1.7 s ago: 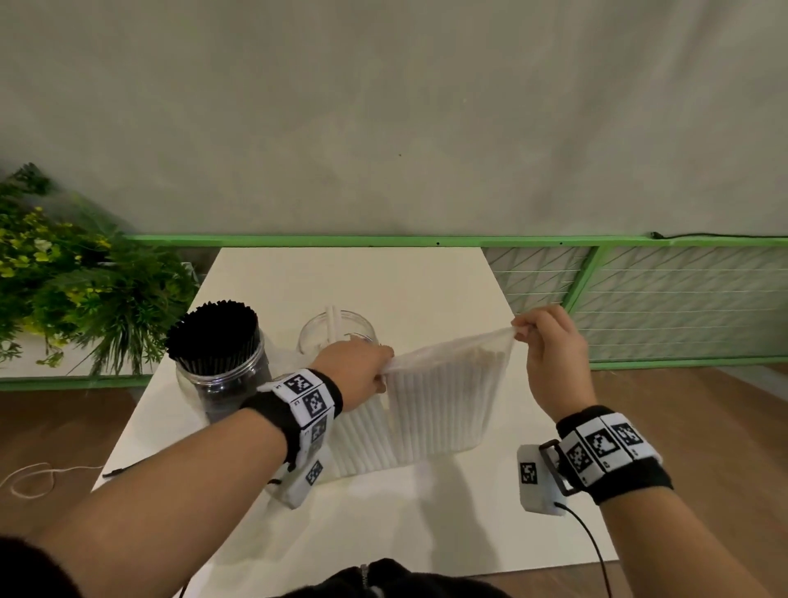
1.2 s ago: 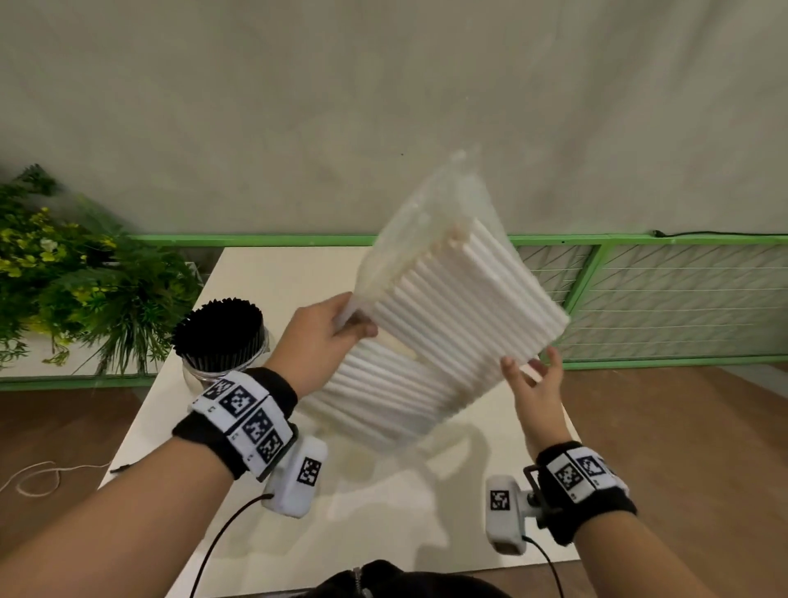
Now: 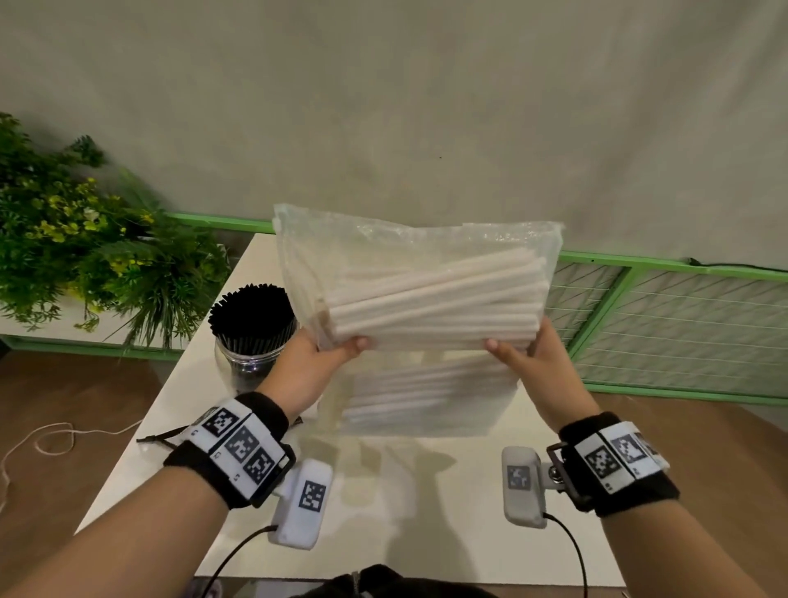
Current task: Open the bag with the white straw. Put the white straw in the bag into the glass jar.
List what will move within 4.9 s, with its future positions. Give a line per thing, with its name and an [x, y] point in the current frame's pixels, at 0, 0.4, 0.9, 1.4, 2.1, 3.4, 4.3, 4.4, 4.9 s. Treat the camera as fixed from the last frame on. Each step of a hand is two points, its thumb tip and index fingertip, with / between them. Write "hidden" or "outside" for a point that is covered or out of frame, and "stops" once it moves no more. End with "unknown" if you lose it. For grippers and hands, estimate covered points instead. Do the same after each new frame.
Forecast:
translucent plastic bag: [419, 323] [437, 320] [420, 385] [438, 388] [439, 391] [433, 388] [433, 418] [429, 405] [408, 389]
bundle of white straws: [428, 335] [440, 333] [424, 398] [435, 405] [428, 435] [420, 436] [422, 449] [418, 435] [387, 408]
left hand: [368, 337]/[367, 315] [373, 321]/[371, 327] [368, 374]/[374, 374] [375, 374]/[381, 374] [364, 362]/[380, 347] [342, 351]/[345, 353] [365, 425]/[353, 413] [378, 460]/[368, 421] [335, 390]/[346, 394]
right hand: [489, 342]/[498, 309] [524, 310]/[526, 289] [489, 347]/[502, 330] [516, 356]/[522, 344] [557, 340]/[531, 334] [556, 317]/[551, 327] [423, 398]/[433, 401] [432, 382]/[431, 382] [447, 358]/[442, 365]

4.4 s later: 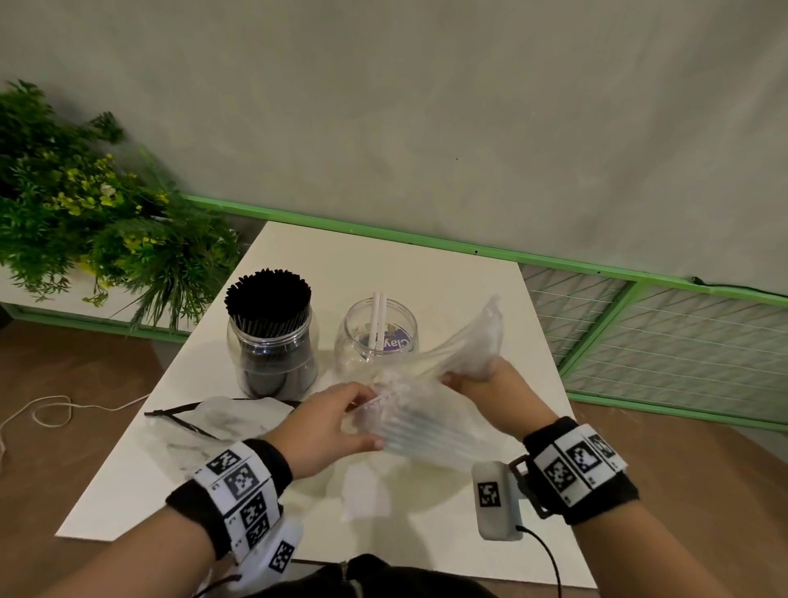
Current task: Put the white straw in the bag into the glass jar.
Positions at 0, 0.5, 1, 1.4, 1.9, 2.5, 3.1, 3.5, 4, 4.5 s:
translucent plastic bag: [437, 397] [419, 380] [422, 402] [423, 401] [419, 409] [416, 411] [412, 409] [416, 403] [418, 406] [423, 403]
bundle of white straws: [425, 425] [397, 396] [400, 415] [396, 402] [394, 400] [390, 405] [379, 415] [396, 419] [400, 398] [400, 392]
left hand: [385, 447]/[376, 409] [348, 375]/[359, 380] [360, 390]/[348, 393] [343, 404]/[352, 351] [346, 412]/[368, 387] [375, 361]/[385, 363] [377, 356]/[396, 376] [365, 384]/[374, 389] [360, 397]/[367, 384] [372, 411]/[377, 382]
right hand: [442, 375]/[440, 376] [458, 354]/[453, 359] [457, 380]/[455, 388] [451, 386]/[445, 395] [444, 390]/[430, 387] [438, 393]/[425, 393] [426, 389]/[412, 388] [432, 383]/[419, 382] [456, 389]/[441, 388] [451, 382]/[440, 382]

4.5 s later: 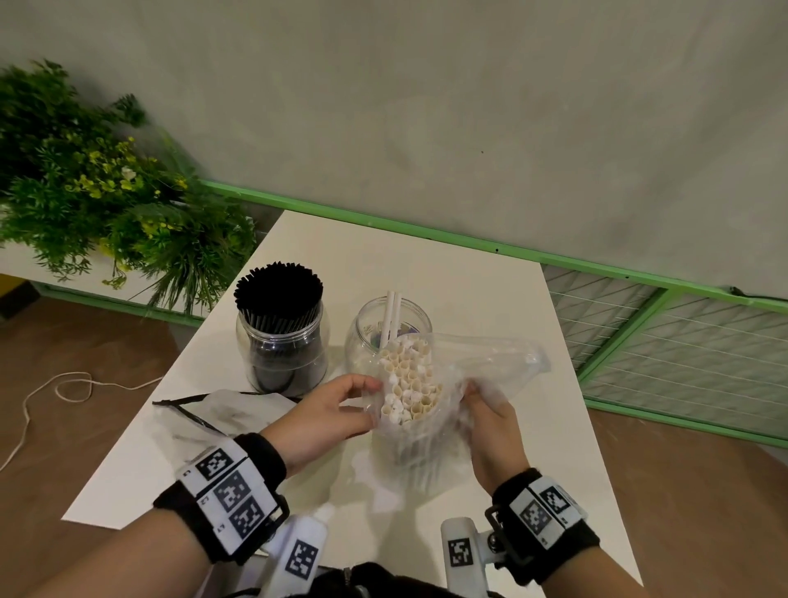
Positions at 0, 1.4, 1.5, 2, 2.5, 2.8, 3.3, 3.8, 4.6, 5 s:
translucent plastic bag: [433, 413] [434, 404] [435, 410] [432, 451] [437, 442] [435, 451] [430, 464] [431, 468] [444, 473] [442, 480]
bundle of white straws: [410, 401] [399, 410] [404, 413] [414, 428] [419, 430] [416, 424] [420, 424] [425, 426] [434, 432] [435, 433]
left hand: [379, 421]/[386, 388] [430, 435]/[420, 347] [435, 424]/[423, 363] [443, 416]/[428, 381] [433, 408]/[428, 388] [443, 436]/[424, 402] [445, 432]/[433, 406] [450, 430]/[438, 408] [460, 442]/[450, 417] [459, 441]/[452, 415]
right hand: [465, 391]/[453, 392] [447, 394]/[430, 397] [446, 393]/[438, 391] [444, 377]/[455, 378] [449, 471]/[458, 384] [439, 469]/[443, 407] [449, 438]/[443, 423] [444, 436]/[446, 423] [469, 467]/[465, 416] [469, 460]/[465, 444]

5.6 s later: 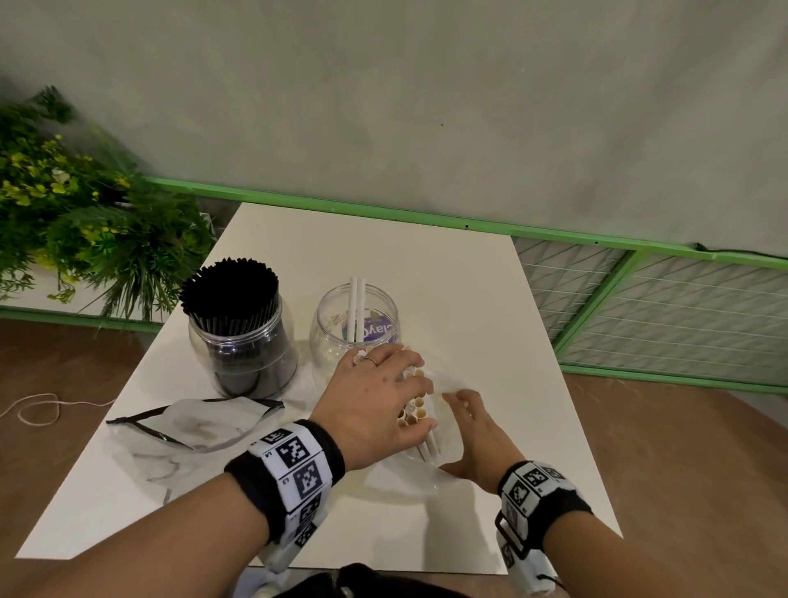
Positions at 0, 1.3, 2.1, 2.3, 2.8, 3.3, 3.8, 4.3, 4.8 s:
translucent plastic bag: [425, 469] [418, 466] [404, 448] [353, 433] [119, 482] [171, 464] [174, 459] [190, 470] [215, 479]
bundle of white straws: [414, 422] [404, 395] [359, 381] [299, 341] [93, 359] [217, 385] [231, 391] [244, 392] [251, 397]
left hand: [436, 426]/[428, 399] [427, 404]/[424, 367] [372, 430]/[358, 367] [306, 389]/[285, 334] [46, 410]/[50, 343] [154, 413]/[163, 385] [147, 407]/[153, 373] [192, 383]/[201, 389] [196, 403]/[199, 419]
right hand: [436, 470]/[444, 394] [462, 448]/[434, 412] [460, 436]/[425, 396] [407, 401]/[373, 366] [156, 454]/[188, 366] [206, 467]/[221, 414] [202, 471]/[221, 424] [220, 471]/[229, 417] [222, 470]/[245, 411]

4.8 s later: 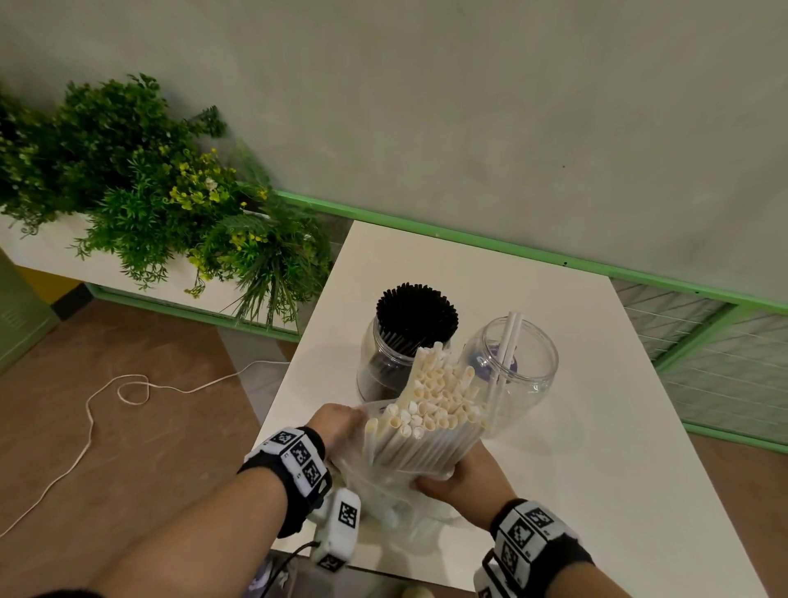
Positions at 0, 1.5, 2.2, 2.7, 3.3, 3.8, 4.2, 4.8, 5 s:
translucent plastic bag: [396, 491] [401, 488] [403, 492] [410, 492] [409, 481] [409, 481] [409, 481] [409, 491] [415, 491]
bundle of white straws: [428, 417] [428, 409] [416, 403] [411, 404] [418, 400] [420, 405] [416, 410] [415, 428] [417, 431]
left hand: [363, 414]/[366, 429] [392, 468]/[367, 437] [397, 447]/[383, 390] [406, 458]/[400, 376] [439, 436]/[426, 331] [443, 439]/[447, 357] [446, 430]/[440, 373] [445, 418]/[438, 393] [451, 419]/[442, 395]
right hand: [411, 484]/[418, 429] [417, 475]/[426, 422] [413, 472]/[418, 409] [398, 467]/[422, 363] [393, 450]/[415, 374] [389, 445]/[407, 377] [384, 453]/[392, 389] [436, 511]/[433, 475] [442, 476]/[430, 469]

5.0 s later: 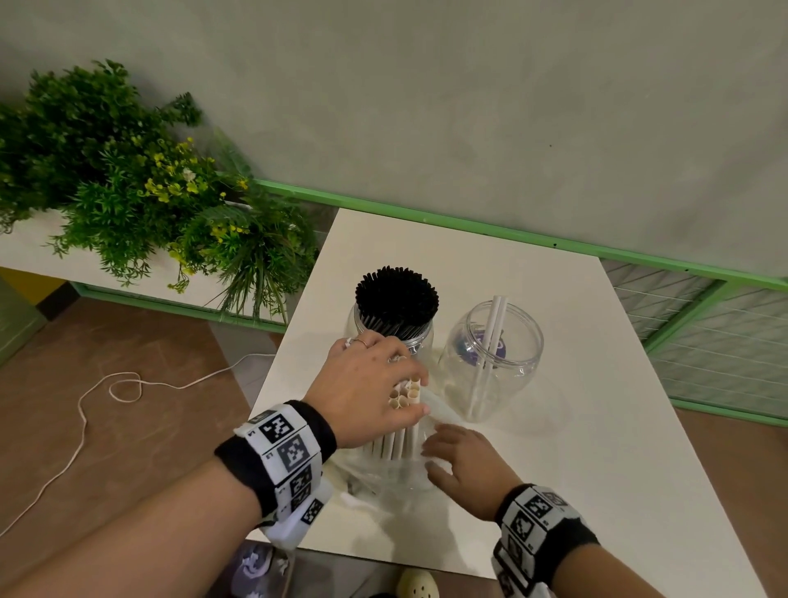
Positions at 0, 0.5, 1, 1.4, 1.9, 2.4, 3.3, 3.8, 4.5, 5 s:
translucent plastic bag: [400, 478] [393, 494] [396, 492] [398, 492] [402, 485] [395, 481] stops
bundle of white straws: [398, 419] [403, 433] [406, 431] [410, 430] [407, 424] [409, 415] [406, 401] [406, 414] stops
left hand: [430, 406]/[423, 382] [428, 408]/[424, 389] [429, 405]/[426, 388] [430, 406]/[428, 389] [431, 404]/[428, 384] [426, 406]/[431, 376] [417, 392]/[405, 332] [414, 394]/[419, 347] [418, 388]/[416, 364] [416, 386]/[418, 366]
right hand: [427, 463]/[417, 456] [413, 508]/[423, 474] [420, 517]/[432, 472] [425, 517]/[431, 448] [418, 457]/[429, 427] [402, 429]/[409, 382] [402, 396]/[404, 363] [407, 407]/[409, 383] [409, 407]/[413, 387] [418, 394]/[423, 380]

